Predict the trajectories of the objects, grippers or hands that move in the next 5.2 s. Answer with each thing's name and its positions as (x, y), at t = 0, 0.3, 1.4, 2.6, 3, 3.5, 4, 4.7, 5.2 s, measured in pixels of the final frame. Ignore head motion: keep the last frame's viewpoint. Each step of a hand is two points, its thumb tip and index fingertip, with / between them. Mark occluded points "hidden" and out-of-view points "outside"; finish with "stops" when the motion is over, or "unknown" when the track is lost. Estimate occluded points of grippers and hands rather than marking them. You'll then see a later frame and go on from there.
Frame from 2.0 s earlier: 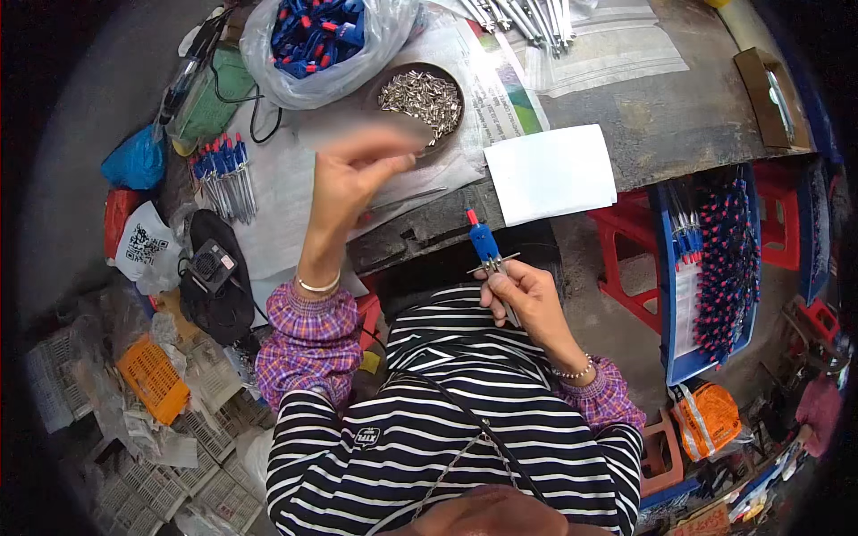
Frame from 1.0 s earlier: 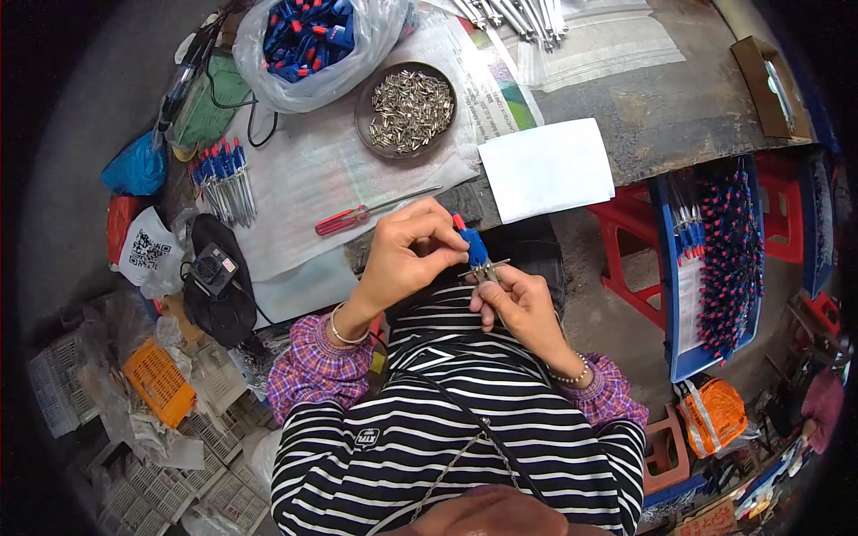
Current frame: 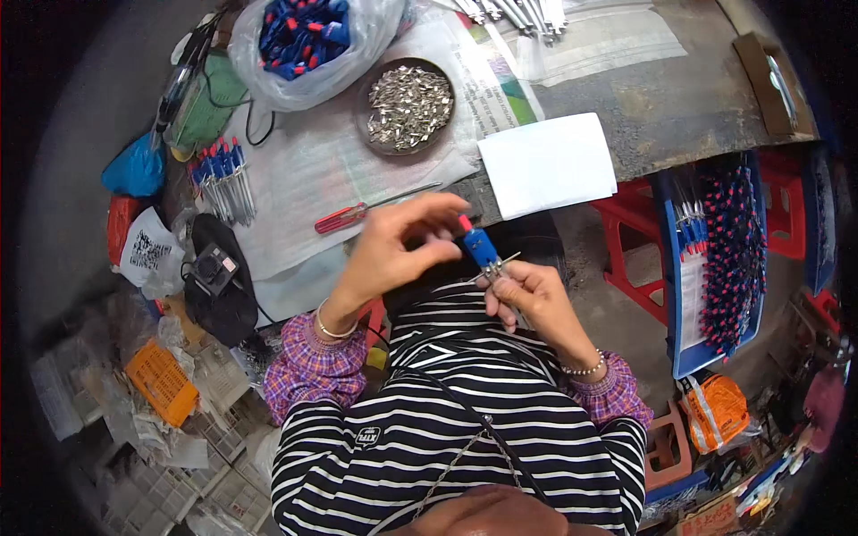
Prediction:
metal drawing compass with blue and red head: (493, 269) (531, 237) (517, 223) (332, 240) (250, 186) stops
red-handled screwdriver: (362, 210) (362, 210) (448, 199) (352, 200) stops
left hand: (450, 251)/(456, 214) (361, 210)/(364, 182) (494, 206)/(502, 196) (338, 217)/(333, 190) (249, 159)/(240, 142) (277, 129)/(273, 116) (297, 103)/(285, 90) (320, 198)/(321, 178) (373, 229)/(372, 215)
right hand: (494, 282)/(480, 286) (528, 246)/(512, 248) (513, 230)/(502, 239) (443, 272)/(431, 254) (362, 362)/(342, 341) outside/(246, 521) (308, 460)/(267, 405) (581, 27)/(579, 10) (570, 12)/outside

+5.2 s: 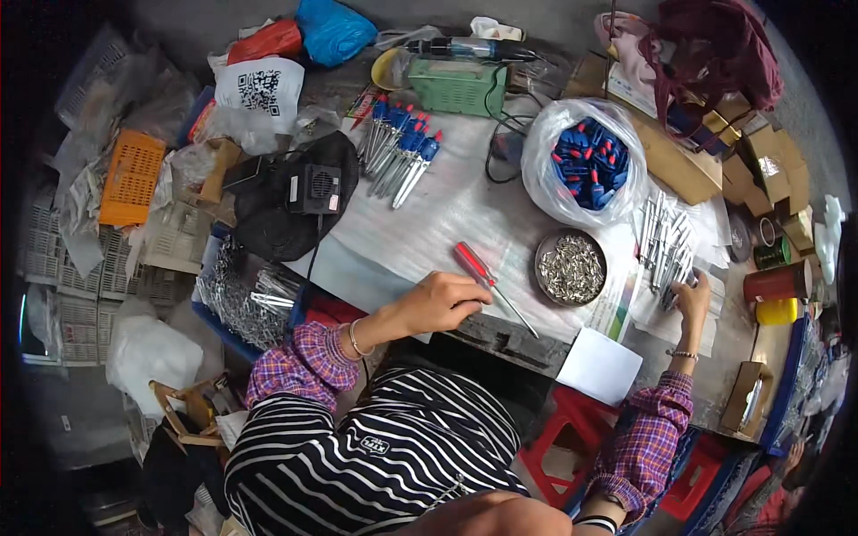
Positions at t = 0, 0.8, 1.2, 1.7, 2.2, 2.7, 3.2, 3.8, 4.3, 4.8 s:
metal compass legs with cross spindle: hidden (657, 335) (660, 333) (654, 335) (610, 377) (559, 374) (555, 373) (547, 373) (547, 375) (540, 377)
left hand: (479, 308)/(488, 300) (476, 303)/(485, 298) (477, 305)/(484, 301) (478, 301)/(485, 298) (542, 348)/(562, 334) (557, 373)/(565, 362) (558, 367)/(565, 355) (549, 375)/(554, 362) (556, 380)/(552, 365) (547, 382)/(540, 371)
right hand: (676, 287)/(689, 273) (668, 352)/(674, 336) (674, 314)/(682, 300) (659, 350)/(666, 341) (607, 384)/(613, 376) (545, 383)/(551, 370) (527, 385)/(525, 372) (529, 384)/(530, 379) (527, 385)/(528, 380) (515, 393)/(511, 390)

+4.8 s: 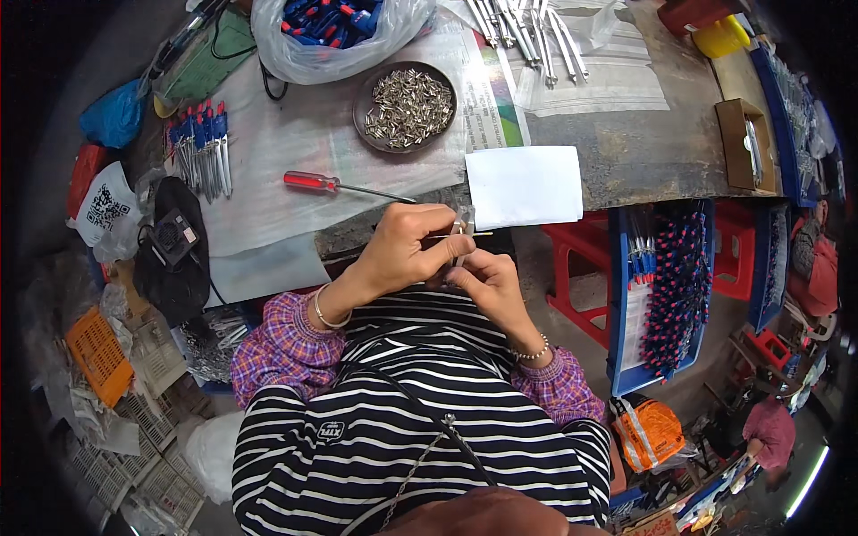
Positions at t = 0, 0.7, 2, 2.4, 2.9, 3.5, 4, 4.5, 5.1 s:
metal compass legs with cross spindle: (460, 241) (464, 254) (463, 240) (453, 248) (459, 250) (453, 254) (452, 253) (450, 266) (509, 264)
left hand: (465, 244)/(452, 236) (455, 236)/(461, 223) (452, 250)/(457, 222) (447, 249)/(450, 228) (456, 240)/(449, 235) (458, 249)/(452, 240) (452, 255)/(442, 245) (448, 241)/(464, 222) (440, 223)/(461, 214)
right hand: (449, 273)/(443, 271) (456, 285)/(437, 274) (463, 265)/(459, 241) (452, 274)/(442, 251) (451, 274)/(443, 257) (448, 280)/(440, 256) (444, 279)/(434, 270) (449, 292)/(432, 281) (512, 276)/(508, 267)

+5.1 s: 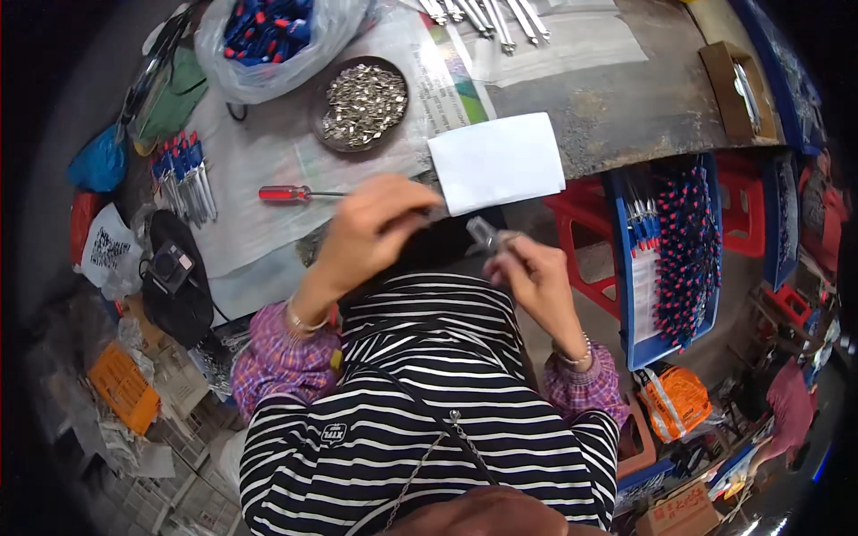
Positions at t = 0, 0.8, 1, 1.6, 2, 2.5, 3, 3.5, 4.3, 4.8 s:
red-handled screwdriver: (308, 194) (311, 200) (323, 184) (420, 190) (312, 211) (301, 203) stops
metal compass legs with cross spindle: (495, 247) (486, 215) (486, 214) (487, 216) (463, 242) (449, 256) (435, 235) (312, 80) (369, 51) (437, 206)
blue compass cap with red tip: hidden hidden hidden hidden hidden hidden hidden (278, 70) (272, 63) (323, 147)
left hand: (412, 215)/(431, 203) (318, 213)/(327, 202) (347, 197)/(353, 180) (445, 208)/(455, 188) (301, 218)/(316, 197) (269, 76)/(274, 53) (250, 71)/(240, 22) (275, 84)/(272, 59) (265, 79)/(258, 50) (329, 157)/(341, 126)
right hand: (500, 259)/(494, 250) (502, 235)/(498, 218) (499, 234)/(496, 215) (499, 235)/(495, 216) (470, 248)/(441, 240) (443, 252)/(432, 251) (435, 246)/(421, 244) (349, 80)/(328, 74) (380, 56)/(384, 53) (437, 215)/(430, 226)

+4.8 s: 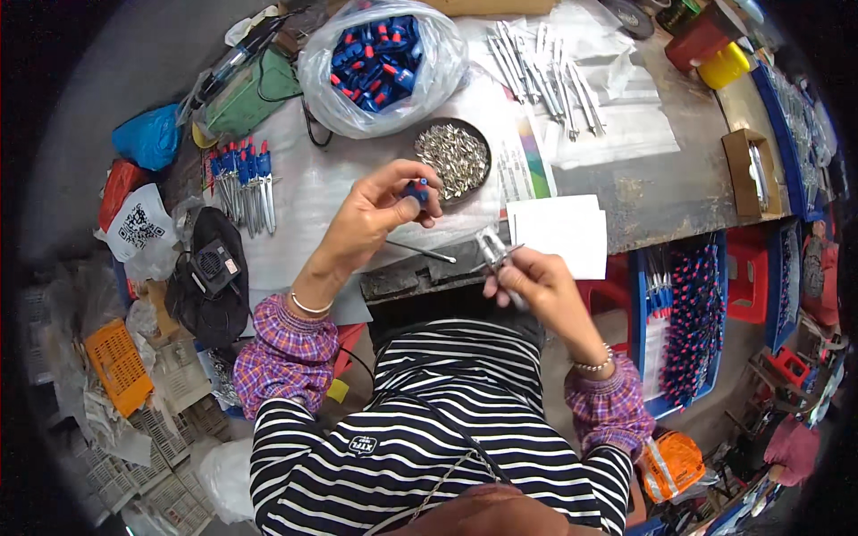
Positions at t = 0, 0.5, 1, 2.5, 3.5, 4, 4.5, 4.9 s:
metal compass legs with cross spindle: (501, 264) (485, 301) (480, 305) (469, 329) (474, 311) stops
blue compass cap with red tip: (417, 194) (463, 245) (466, 269) (448, 310) (446, 302) stops
left hand: (422, 205)/(435, 179) (448, 233)/(455, 236) (459, 246)/(472, 249) (443, 322)/(453, 301) (440, 314)/(446, 290) stops
right hand: (501, 272)/(493, 281) (483, 304)/(470, 305) (478, 305)/(467, 313) (463, 328)/(468, 345) (472, 319)/(471, 297) stops

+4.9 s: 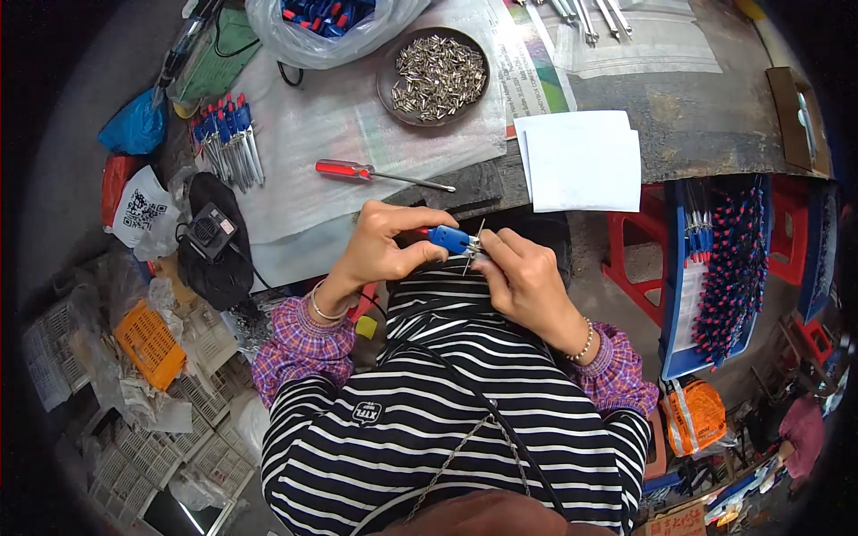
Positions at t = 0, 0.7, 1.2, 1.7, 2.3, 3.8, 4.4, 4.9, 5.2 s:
metal compass legs with cross spindle: (481, 251) (481, 258) (480, 263) (478, 262) (476, 256) (493, 272) (495, 267) (489, 274) (487, 278)
blue compass cap with red tip: (448, 239) (449, 249) (451, 255) (449, 251) (447, 247) (455, 254) (451, 239) (456, 258) (456, 261)
left hand: (444, 252)/(450, 223) (445, 261)/(454, 234) (447, 267)/(454, 239) (444, 263)/(454, 237) (441, 258)/(449, 232) (445, 268)/(457, 245) (442, 249)/(455, 220) (450, 271)/(460, 245) (451, 277)/(459, 251)
right hand: (481, 263)/(480, 240) (480, 271)/(479, 244) (480, 274)/(479, 250) (477, 275)/(473, 251) (474, 266)/(472, 242) (491, 276)/(493, 291) (490, 268)/(482, 277) (486, 275)/(486, 291) (482, 280)/(479, 293)

